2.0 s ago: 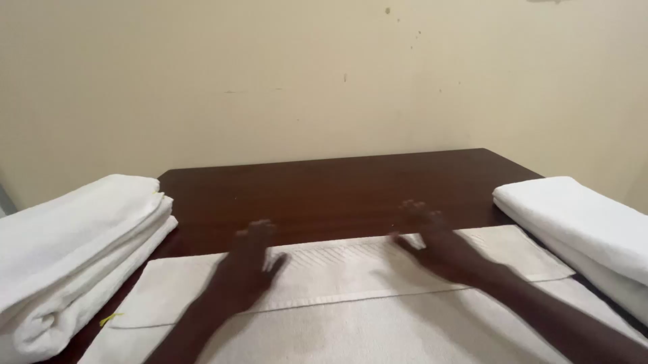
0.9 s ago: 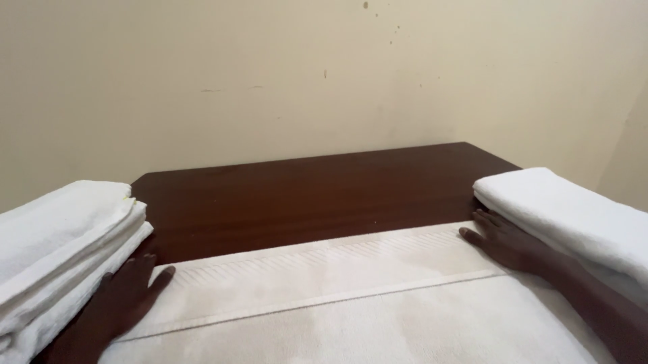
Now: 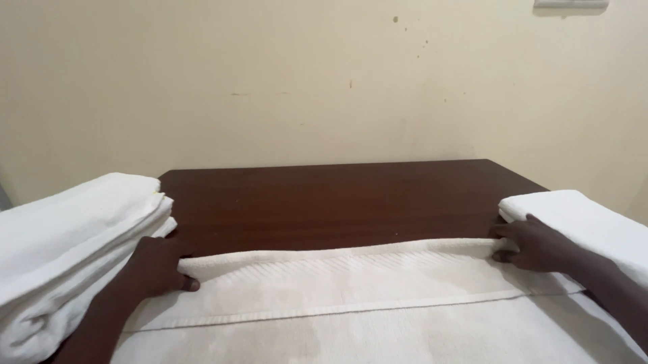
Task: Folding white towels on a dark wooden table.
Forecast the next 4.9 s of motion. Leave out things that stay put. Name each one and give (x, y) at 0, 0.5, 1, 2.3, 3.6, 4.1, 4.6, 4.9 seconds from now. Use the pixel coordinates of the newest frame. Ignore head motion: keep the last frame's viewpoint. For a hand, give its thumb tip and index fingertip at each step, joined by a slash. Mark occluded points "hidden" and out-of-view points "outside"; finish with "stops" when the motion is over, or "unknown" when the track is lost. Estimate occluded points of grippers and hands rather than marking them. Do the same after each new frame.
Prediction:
white towel with faint stains: (349, 311) (339, 291) (334, 301) (340, 306) (340, 313) stops
left hand: (194, 290)/(189, 259) (197, 222)/(195, 209) (145, 251)/(151, 239) (142, 284)/(146, 273) (281, 292)/(271, 253) (377, 263)/(357, 229) (309, 260)/(292, 232) (218, 267)/(201, 242)
right hand: (494, 255)/(487, 235) (481, 214)/(469, 201) (510, 230)/(508, 212) (542, 257)/(525, 246) (442, 253)/(457, 233) (476, 251)/(491, 229) (485, 263)/(468, 247) (484, 261)/(469, 246)

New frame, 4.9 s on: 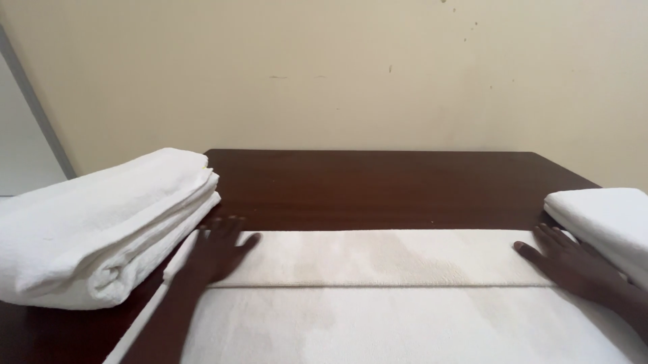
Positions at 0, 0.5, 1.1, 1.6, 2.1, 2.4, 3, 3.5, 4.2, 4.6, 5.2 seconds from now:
white towel with faint stains: (380, 301) (380, 301) (380, 301) (377, 298) (384, 299) (377, 279) (373, 301) (370, 293) (379, 296) stops
left hand: (259, 243)/(243, 218) (310, 249)/(298, 222) (235, 238)/(224, 220) (239, 242)/(230, 218) (232, 242)/(216, 213) (225, 211)/(216, 194) (155, 268)/(193, 245) (201, 291)/(215, 228) (313, 272)/(304, 228) (320, 276)/(315, 232) (434, 272)/(422, 240)
right hand: (533, 263)/(516, 245) (440, 258)/(439, 230) (537, 247)/(546, 225) (524, 258)/(501, 225) (516, 244)/(516, 214) (523, 202)/(532, 183) (574, 271)/(541, 239) (590, 278)/(539, 233) (433, 257)/(439, 226) (525, 264)/(519, 239) (524, 274)/(500, 253)

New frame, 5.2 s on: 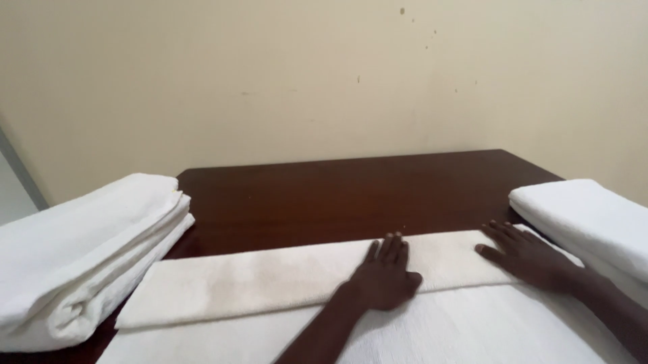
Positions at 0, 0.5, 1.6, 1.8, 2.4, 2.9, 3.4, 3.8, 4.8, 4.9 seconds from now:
white towel with faint stains: (354, 306) (354, 306) (354, 306) (354, 306) (370, 289) (367, 297) (361, 303) stops
left hand: (413, 273)/(400, 243) (289, 275)/(272, 240) (201, 282)/(211, 259) (191, 287)/(183, 259) (220, 256)/(210, 229) (178, 267)/(198, 247) (169, 302)/(194, 264) (350, 261)/(335, 228) (350, 260)/(333, 229) (364, 261)/(343, 231)
right hand: (499, 267)/(476, 248) (495, 264)/(471, 246) (497, 249)/(500, 225) (494, 249)/(485, 221) (494, 225)/(488, 202) (529, 241)/(517, 220) (556, 272)/(511, 238) (385, 256)/(389, 228) (470, 252)/(466, 228) (470, 251)/(465, 229)

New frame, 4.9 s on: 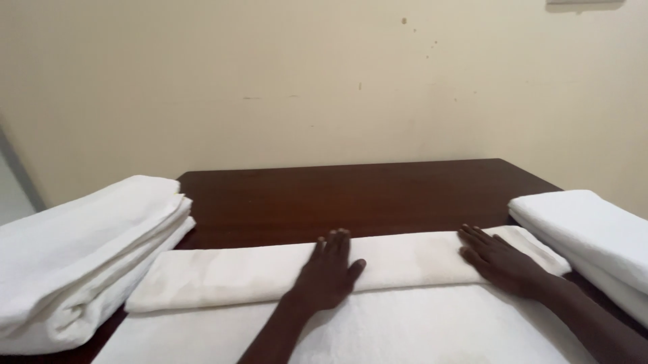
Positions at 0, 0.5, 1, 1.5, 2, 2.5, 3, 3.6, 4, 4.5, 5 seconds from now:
white towel with faint stains: (354, 305) (354, 305) (354, 305) (354, 305) (359, 298) (365, 300) (357, 274) (358, 299) (359, 307) stops
left hand: (360, 262)/(341, 232) (265, 269)/(249, 245) (214, 260)/(190, 243) (258, 270)/(250, 247) (261, 264)/(245, 240) (235, 274)/(223, 241) (208, 237)/(215, 212) (160, 308)/(202, 271) (346, 269)/(333, 240) (317, 273)/(296, 243) (378, 264)/(371, 237)
right hand: (465, 253)/(461, 232) (469, 254)/(465, 232) (460, 251)/(458, 227) (458, 257)/(450, 234) (486, 257)/(464, 226) (497, 247)/(487, 216) (494, 213)/(491, 196) (562, 268)/(504, 240) (381, 258)/(382, 228) (467, 252)/(471, 229) (494, 254)/(483, 237)

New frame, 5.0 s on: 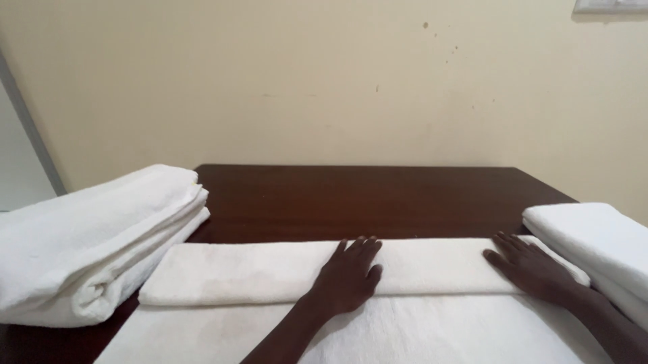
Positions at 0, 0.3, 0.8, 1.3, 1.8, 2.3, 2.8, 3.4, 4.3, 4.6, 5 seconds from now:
white towel with faint stains: (364, 306) (364, 306) (364, 306) (364, 306) (364, 306) (364, 306) (356, 307) (363, 286) (351, 315) stops
left hand: (379, 267)/(373, 240) (428, 267)/(414, 241) (317, 268)/(312, 241) (208, 264)/(195, 248) (216, 266)/(210, 249) (216, 267)/(217, 246) (225, 281)/(225, 243) (223, 231)/(226, 211) (345, 265)/(334, 238) (329, 269)/(310, 240) (276, 259)/(265, 237)
right hand: (496, 263)/(485, 246) (489, 264)/(478, 247) (495, 271)/(479, 253) (491, 273)/(471, 254) (450, 267)/(444, 244) (500, 251)/(506, 228) (503, 271)/(477, 224) (511, 241)/(502, 218) (393, 259)/(393, 232) (416, 260)/(414, 237) (489, 258)/(485, 236)

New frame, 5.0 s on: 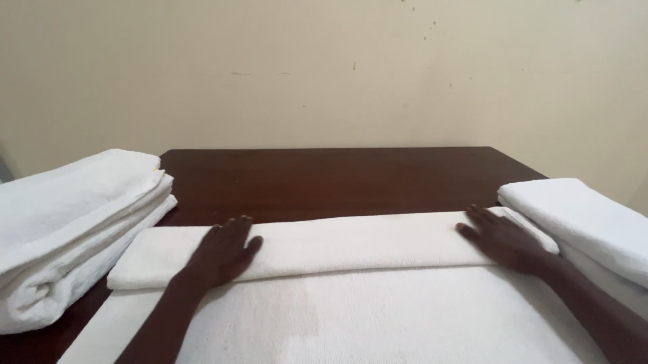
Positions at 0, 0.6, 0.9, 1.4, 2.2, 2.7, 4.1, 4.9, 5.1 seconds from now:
white towel with faint stains: (334, 293) (334, 293) (334, 293) (334, 293) (334, 293) (347, 293) (346, 287) (333, 293) (333, 293)
left hand: (258, 242)/(246, 220) (325, 244)/(311, 221) (316, 245)/(303, 219) (204, 234)/(187, 237) (266, 237)/(250, 221) (242, 256)/(230, 222) (210, 262)/(228, 231) (273, 241)/(258, 218) (241, 241)/(226, 220)
right hand: (467, 236)/(464, 215) (480, 242)/(469, 224) (479, 241)/(469, 224) (477, 239)/(467, 221) (468, 231)/(467, 214) (465, 248)/(442, 214) (504, 234)/(466, 202) (451, 230)/(455, 210) (470, 231)/(472, 211)

